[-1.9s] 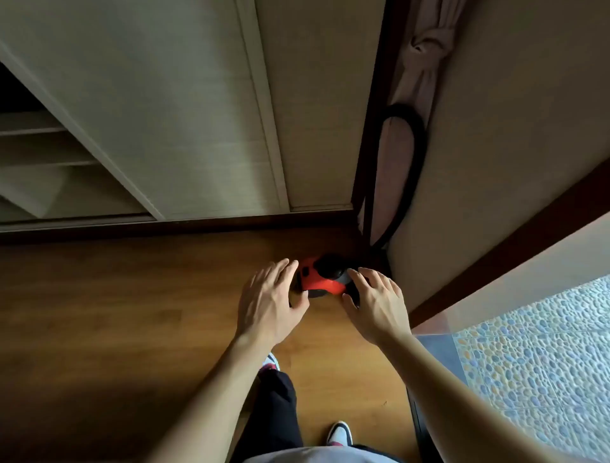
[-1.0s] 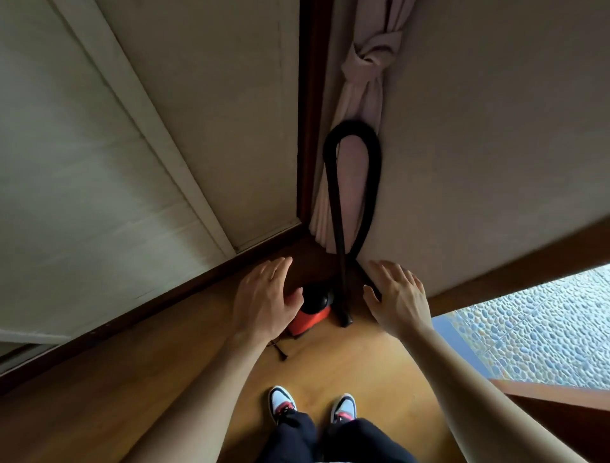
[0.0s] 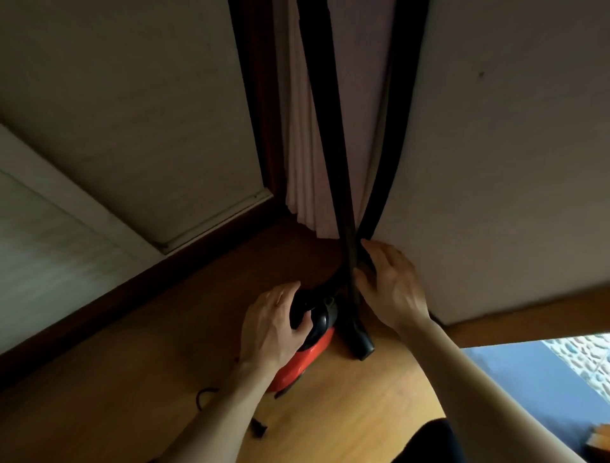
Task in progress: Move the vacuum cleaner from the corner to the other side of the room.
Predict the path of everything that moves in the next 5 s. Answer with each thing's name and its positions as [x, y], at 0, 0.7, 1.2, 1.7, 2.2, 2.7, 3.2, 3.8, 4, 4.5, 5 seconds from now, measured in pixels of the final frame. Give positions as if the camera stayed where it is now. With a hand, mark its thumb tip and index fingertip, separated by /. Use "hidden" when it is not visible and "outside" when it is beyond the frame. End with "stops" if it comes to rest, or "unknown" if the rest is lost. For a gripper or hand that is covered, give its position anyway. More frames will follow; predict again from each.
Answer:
red and black vacuum cleaner: [300, 342] [300, 342] [290, 347] [292, 352] [270, 343] hidden hidden hidden hidden hidden hidden
black power cord with plug: [208, 395] [208, 395] [208, 395] [214, 404] [221, 416] outside hidden hidden hidden hidden hidden
left hand: [309, 312]/[297, 285] [319, 308]/[306, 305] [319, 309]/[307, 309] [309, 317]/[304, 320] [288, 294]/[281, 302] unknown
right hand: [358, 271]/[365, 245] [335, 259]/[351, 237] [335, 261]/[340, 254] [341, 262]/[348, 264] [326, 242]/[336, 246] unknown

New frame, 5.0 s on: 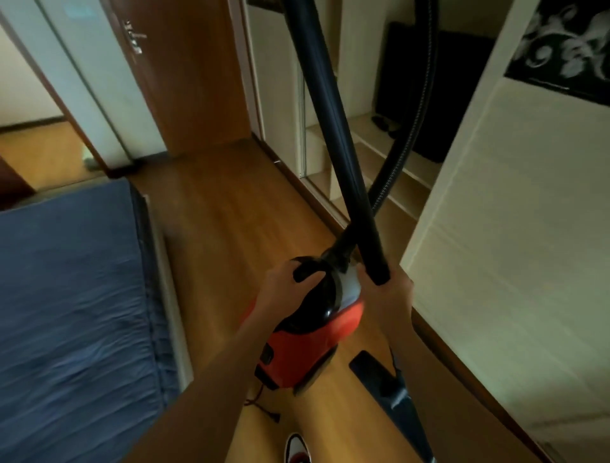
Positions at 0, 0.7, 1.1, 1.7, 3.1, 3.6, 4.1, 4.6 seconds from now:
red and black vacuum cleaner: [305, 327] [249, 222] [251, 173] [223, 146] [187, 84] [159, 84] [117, 79] [85, 80]
black power cord with plug: [257, 404] [240, 291] [233, 250] [214, 208] [189, 132] [167, 126] hidden hidden
left hand: [322, 272]/[314, 273] [256, 189]/[250, 202] [249, 150]/[245, 156] [216, 127]/[215, 133] [178, 75]/[177, 78] [150, 74]/[150, 78] [111, 72]/[111, 77] [73, 76]/[75, 77]
right hand: [358, 268]/[369, 274] [283, 179]/[290, 180] [276, 139]/[279, 140] [240, 118]/[243, 118] [192, 68]/[195, 68] [161, 71]/[164, 70] [116, 65]/[118, 63] [76, 65]/[78, 69]

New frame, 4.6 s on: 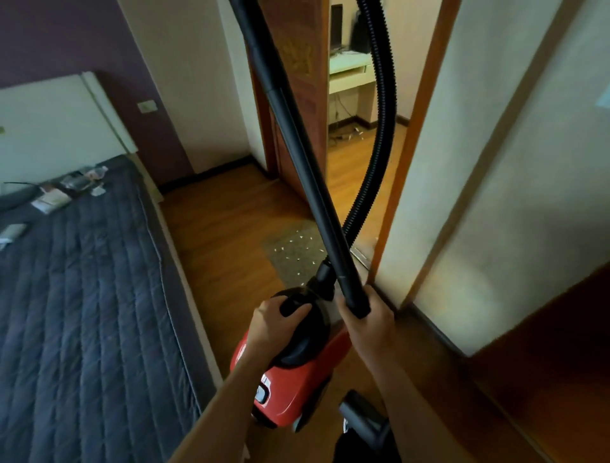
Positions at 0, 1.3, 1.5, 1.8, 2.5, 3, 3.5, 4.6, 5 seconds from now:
red and black vacuum cleaner: [294, 359] [204, 201] [191, 186] [182, 168] [175, 132] [167, 118] [167, 102] [199, 131] [211, 159]
left hand: [308, 306]/[299, 319] [199, 158]/[196, 164] [184, 145]/[182, 151] [175, 129]/[173, 131] [168, 102]/[166, 103] [161, 92]/[159, 92] [164, 80]/[161, 81] [199, 115]/[198, 114] [212, 146]/[211, 147]
right hand: [341, 298]/[346, 300] [219, 150]/[223, 150] [208, 137]/[213, 138] [199, 125]/[205, 125] [188, 93]/[191, 91] [178, 82]/[180, 83] [182, 71]/[184, 70] [214, 101]/[217, 102] [226, 131]/[228, 131]

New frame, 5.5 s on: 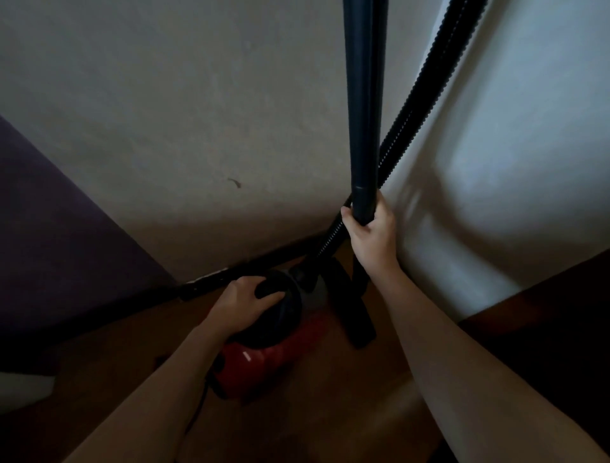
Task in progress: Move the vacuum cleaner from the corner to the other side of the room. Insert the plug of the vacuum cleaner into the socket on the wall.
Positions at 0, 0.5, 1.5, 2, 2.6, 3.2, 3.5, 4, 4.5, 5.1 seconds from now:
red and black vacuum cleaner: [267, 336] [277, 328] [278, 322] [277, 319] [274, 313] stops
left hand: [280, 293]/[277, 297] [304, 282]/[296, 284] [297, 279]/[294, 270] [294, 279]/[291, 268] [256, 288]/[247, 271] [173, 331]/[167, 316] [159, 361]/[158, 343] [189, 339]/[188, 327] [215, 335]/[214, 322] [210, 347]/[207, 335]
right hand: [345, 213]/[353, 205] [353, 209]/[364, 203] [349, 213]/[356, 216] [347, 218]/[356, 220] [343, 217]/[375, 187] [232, 314]/[235, 285] [207, 330]/[209, 299] [228, 328]/[222, 299] [237, 330]/[237, 302] [233, 329]/[233, 300]

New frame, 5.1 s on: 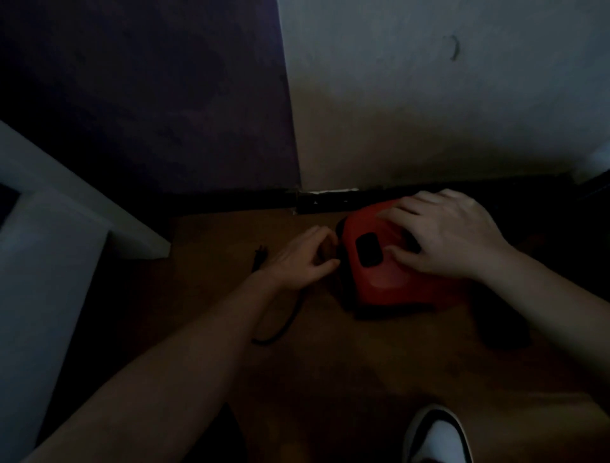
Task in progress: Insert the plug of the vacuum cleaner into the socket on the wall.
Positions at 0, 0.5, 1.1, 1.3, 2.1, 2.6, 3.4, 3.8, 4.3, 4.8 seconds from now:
black power cord with plug: [287, 323] [280, 297] [280, 285] [277, 290] [296, 280] [286, 273] [287, 264] [280, 267] [279, 274] [276, 268]
left hand: [339, 263]/[335, 250] [326, 293]/[318, 275] [313, 302]/[313, 302] [305, 302]/[307, 296] [299, 276]/[300, 253] [333, 285]/[332, 269] [325, 256]/[330, 259] [328, 275]/[336, 253] [342, 299]/[334, 285] [327, 250]/[334, 241]
right hand: [389, 248]/[387, 217] [388, 247]/[391, 216] [389, 247]/[391, 216] [388, 244]/[391, 215] [389, 245]/[392, 218] [390, 243]/[392, 217] [395, 242]/[397, 219] stops

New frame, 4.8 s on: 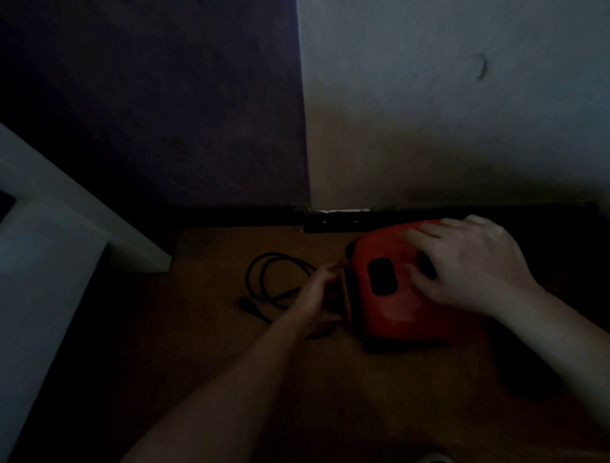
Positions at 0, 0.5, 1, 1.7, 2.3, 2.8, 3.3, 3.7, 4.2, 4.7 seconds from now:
black power cord with plug: [280, 290] [274, 283] [270, 297] [275, 302] [279, 312] [271, 303] [276, 299] [275, 299] [274, 300] [278, 304]
left hand: [336, 274]/[344, 264] [331, 289]/[344, 257] [336, 261]/[341, 267] [349, 266]/[346, 274] [327, 321]/[327, 327] [291, 283]/[290, 273] [332, 271]/[341, 289] [336, 268]/[349, 277] [349, 280]/[339, 273] [335, 330]/[345, 339]

